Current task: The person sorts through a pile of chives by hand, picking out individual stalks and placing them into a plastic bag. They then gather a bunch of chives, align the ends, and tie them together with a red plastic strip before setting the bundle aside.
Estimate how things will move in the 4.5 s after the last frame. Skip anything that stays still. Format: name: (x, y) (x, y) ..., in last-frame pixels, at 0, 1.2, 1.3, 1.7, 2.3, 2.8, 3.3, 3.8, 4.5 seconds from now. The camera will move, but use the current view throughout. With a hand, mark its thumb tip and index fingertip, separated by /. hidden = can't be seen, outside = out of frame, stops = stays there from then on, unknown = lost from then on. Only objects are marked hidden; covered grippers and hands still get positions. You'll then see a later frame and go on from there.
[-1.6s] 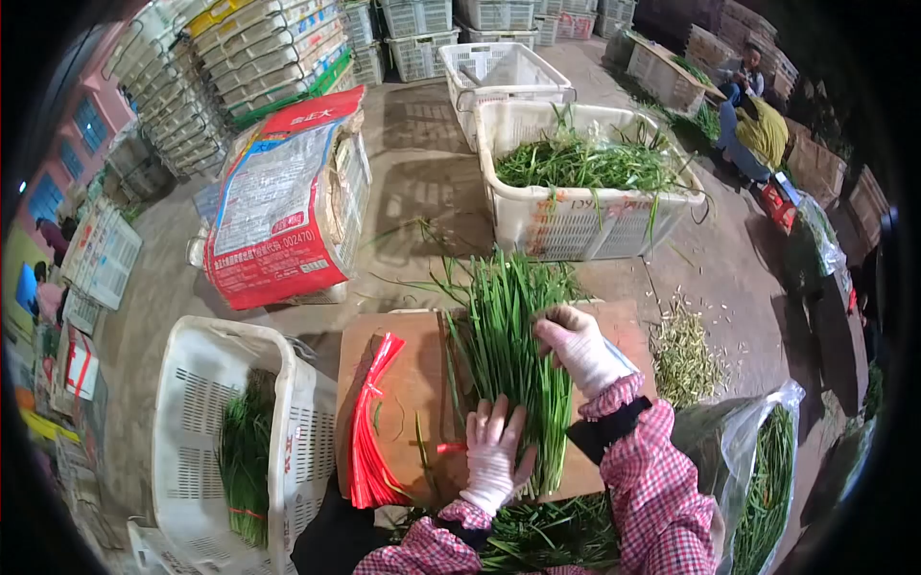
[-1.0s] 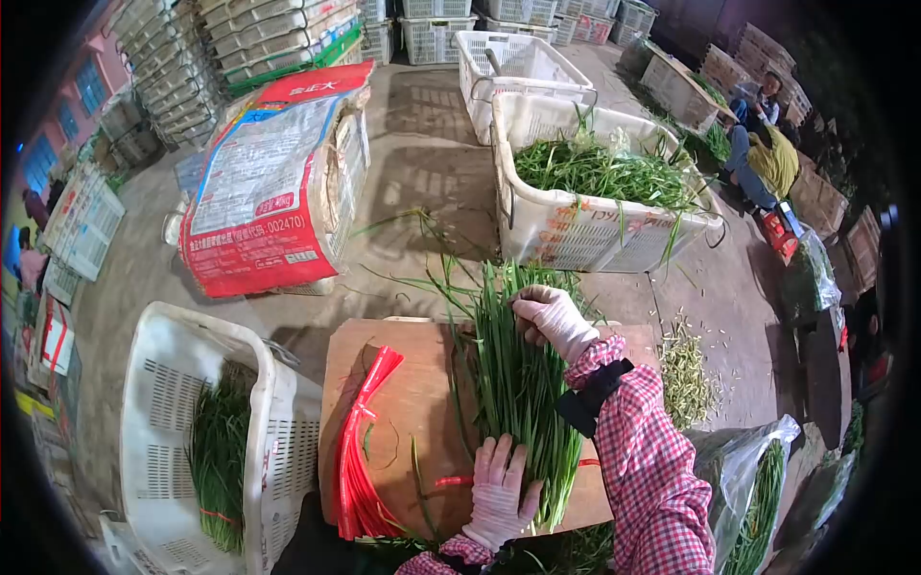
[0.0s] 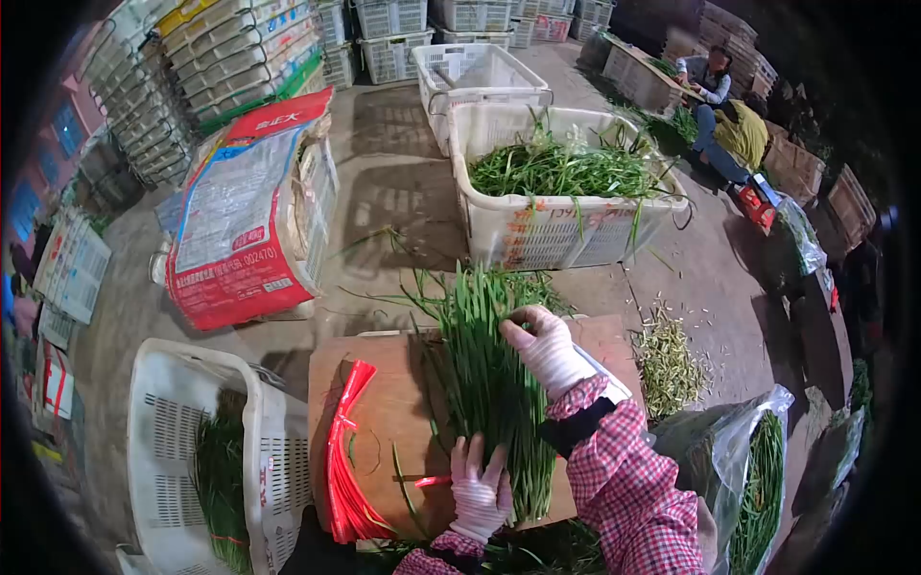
left hand: (506, 474)/(503, 447) (431, 502)/(426, 482) (438, 502)/(439, 493) (449, 476)/(439, 467) (556, 563)/(558, 550) outside outside outside outside
right hand: (506, 327)/(508, 321) (599, 510)/(593, 500) (593, 502)/(592, 486) (526, 495)/(541, 464) unknown

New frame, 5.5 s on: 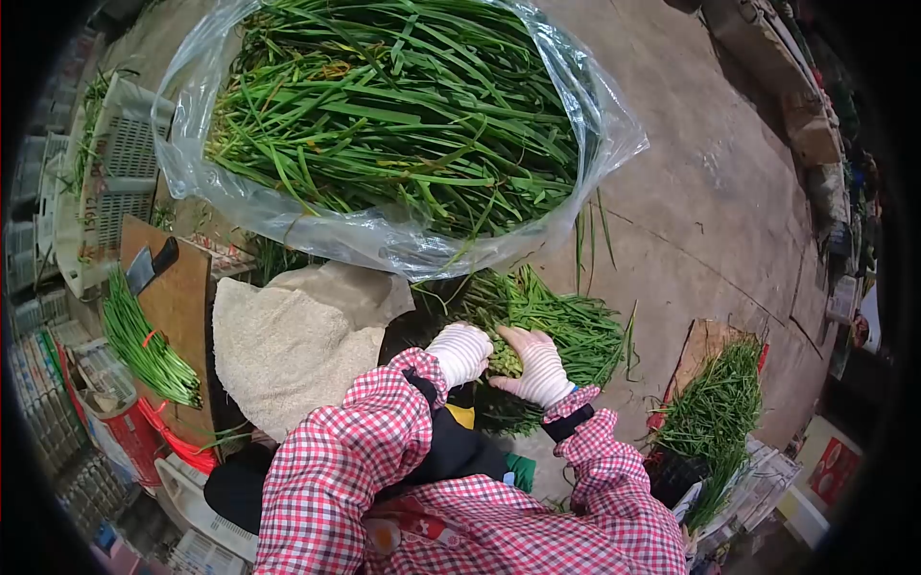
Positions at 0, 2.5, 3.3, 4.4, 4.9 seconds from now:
bunch of green chives: (527, 345) hidden (541, 344) (742, 336) hidden
left hand: (482, 365)/(476, 357) (517, 349)/(521, 326) (481, 351)/(487, 340) (578, 424)/(572, 369) (175, 443)/(216, 378)
right hand: (497, 381)/(504, 325) (515, 363)/(522, 341) (537, 373)/(558, 345) (838, 366)/(834, 344) unknown

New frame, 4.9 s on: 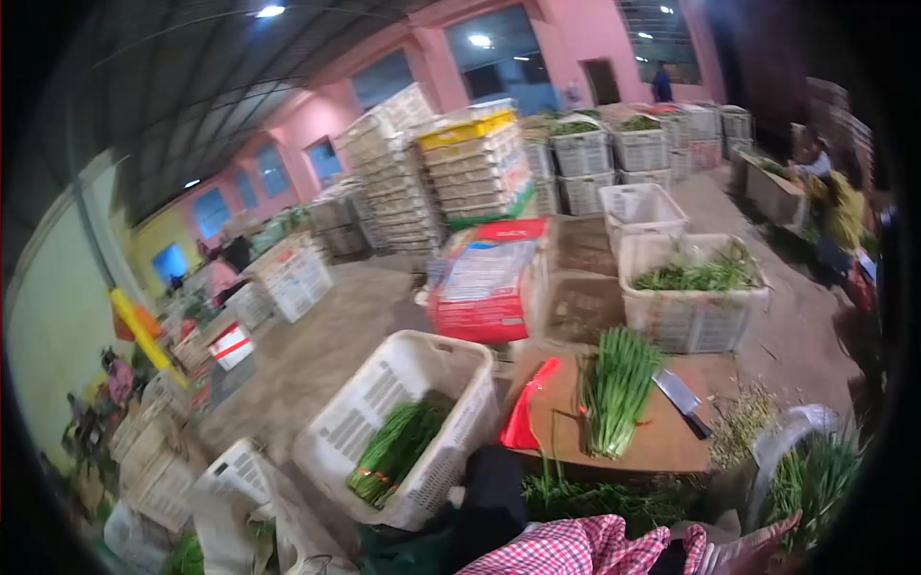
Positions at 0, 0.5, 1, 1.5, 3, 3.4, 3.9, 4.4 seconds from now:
bunch of green chives: (806, 489) (679, 434) (655, 460) (704, 421) (683, 338) (603, 417) (507, 458) (474, 445)
left hand: (760, 533)/(767, 543) (676, 463)/(695, 468) (636, 441)/(647, 444) (674, 471)/(681, 463) (689, 377)/(689, 365) (617, 409)/(625, 390) (440, 402)/(457, 400) (419, 412)/(412, 416)

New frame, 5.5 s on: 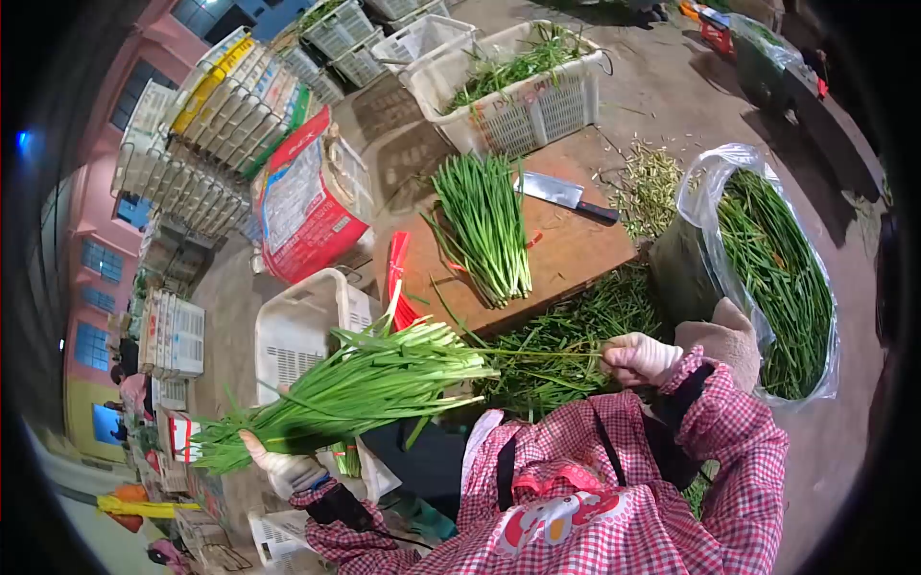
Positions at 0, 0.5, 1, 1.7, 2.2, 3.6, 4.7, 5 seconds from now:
bunch of green chives: (353, 395) (349, 399) (353, 398) (367, 378) (367, 377) (420, 410) (372, 436) (375, 429)
left hand: (239, 429)/(258, 404) (261, 409)/(266, 424) (251, 405)/(275, 415) (253, 388)/(265, 380) (246, 389)/(259, 384) (309, 454)/(312, 451) (246, 470)/(254, 463) (255, 471)/(263, 460)
right hand: (608, 352)/(607, 365) (578, 386)/(578, 339) (445, 383)/(453, 388) (511, 384)/(500, 328) (570, 420)/(564, 414) (546, 356)/(541, 343) (572, 410)/(562, 376) (536, 431)/(536, 411)

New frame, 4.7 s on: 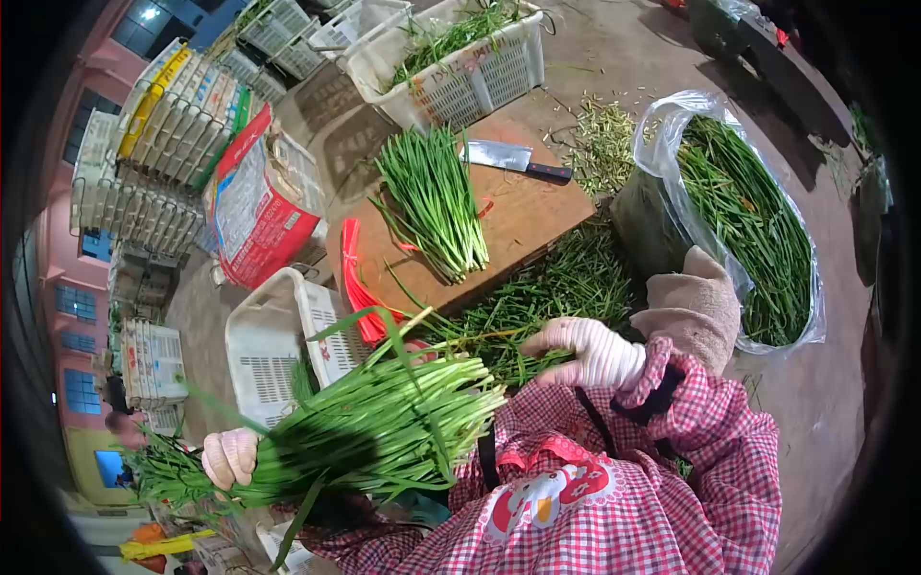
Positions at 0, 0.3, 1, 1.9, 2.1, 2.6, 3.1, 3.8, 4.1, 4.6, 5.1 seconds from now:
bunch of green chives: (338, 438) (339, 431) (343, 412) (319, 402) (363, 379) (441, 339) (388, 372) (334, 394) (336, 385) (340, 378) (342, 381)
single chive stalk: hidden hidden hidden (584, 292) (556, 302) (512, 297) (440, 323) (335, 96) (428, 175) hidden hidden
left hand: (222, 493)/(230, 484) (229, 493)/(237, 479) (229, 447)/(238, 442) (251, 423)/(256, 411) (393, 390)/(404, 349) (480, 359)/(467, 319) (400, 391)/(398, 356) (314, 397)/(327, 386) (318, 394)/(330, 383) (324, 388)/(334, 381) (325, 391)/(332, 382)
right hand: (542, 385)/(527, 350) (507, 411)/(503, 391) (542, 420)/(528, 402) (589, 280)/(581, 291) (560, 283)/(542, 291) (525, 285)/(494, 304) (595, 324)/(603, 288) (330, 50)/(331, 45) (426, 199)/(410, 197) (457, 232)/(431, 194) (494, 351)/(468, 333)

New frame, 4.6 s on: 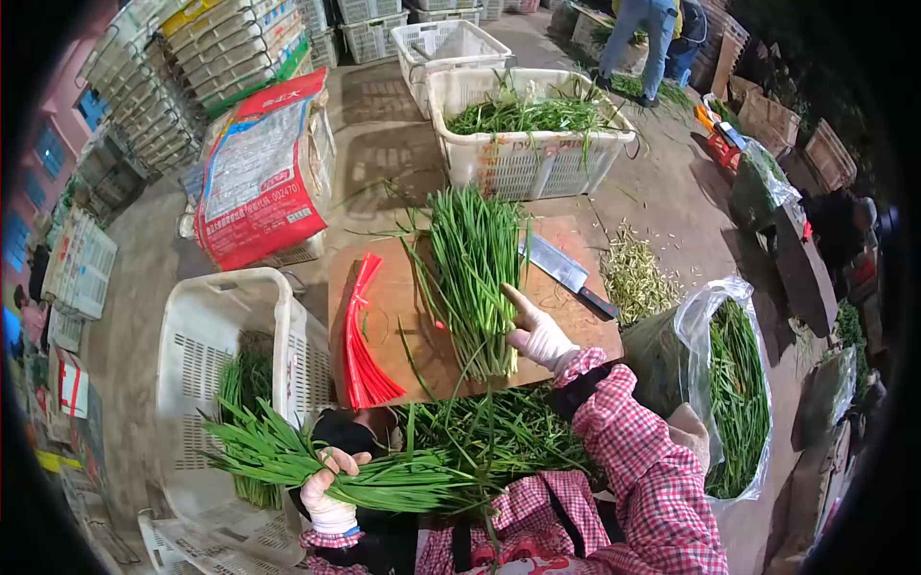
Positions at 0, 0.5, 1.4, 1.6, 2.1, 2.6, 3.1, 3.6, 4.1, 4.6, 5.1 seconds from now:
bunch of green chives: (345, 466) (349, 470) (357, 487) (347, 486) (352, 489) (315, 473) (330, 421) (312, 420) (323, 419) (345, 413) (371, 434)
left hand: (322, 471)/(336, 467) (323, 476)/(334, 468) (262, 489)/(279, 487) (230, 503)/(239, 508) (213, 496)/(219, 497) (152, 468)/(170, 462) (187, 461)/(200, 439) (192, 481)/(205, 459) (219, 493)/(230, 465) (226, 481)/(235, 450) (234, 477)/(250, 460)
right hand: (514, 339)/(503, 288) (512, 470)/(485, 443) (500, 451)/(498, 461) (564, 475)/(552, 474) (563, 524)/(556, 508) (597, 519)/(590, 496) (494, 530)/(466, 520) (588, 523)/(586, 480) (487, 574)/(465, 562) (561, 461)/(527, 437) (577, 533)/(559, 530)

